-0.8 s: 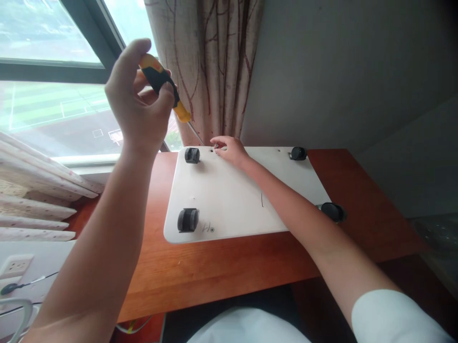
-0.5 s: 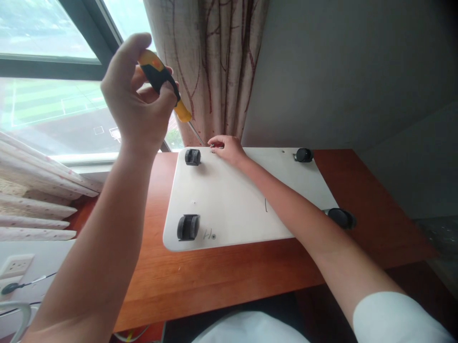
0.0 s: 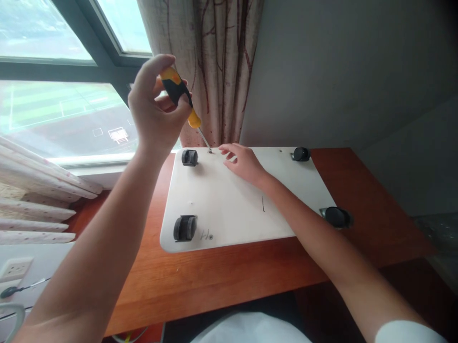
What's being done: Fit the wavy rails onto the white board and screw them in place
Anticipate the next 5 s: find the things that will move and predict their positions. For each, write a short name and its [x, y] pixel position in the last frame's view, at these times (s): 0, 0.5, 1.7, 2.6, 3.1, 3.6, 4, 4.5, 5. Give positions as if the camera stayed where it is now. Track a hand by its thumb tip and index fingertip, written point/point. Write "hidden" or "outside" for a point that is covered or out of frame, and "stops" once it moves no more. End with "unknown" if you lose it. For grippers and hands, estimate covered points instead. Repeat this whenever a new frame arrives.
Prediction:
yellow and black screwdriver: [184, 103] [196, 106] [198, 106] [204, 107] [204, 104] [206, 105] [209, 107] [203, 106] [208, 107]
left hand: [192, 98]/[179, 65] [203, 106]/[195, 70] [205, 107]/[195, 71] [213, 105]/[205, 71] [213, 98]/[208, 72] [215, 98]/[206, 74] [218, 108]/[211, 77] [211, 106]/[204, 76] [217, 102]/[212, 74]
right hand: [227, 162]/[217, 152] [287, 224]/[280, 216] [293, 227]/[287, 219] [292, 228]/[283, 220] stops

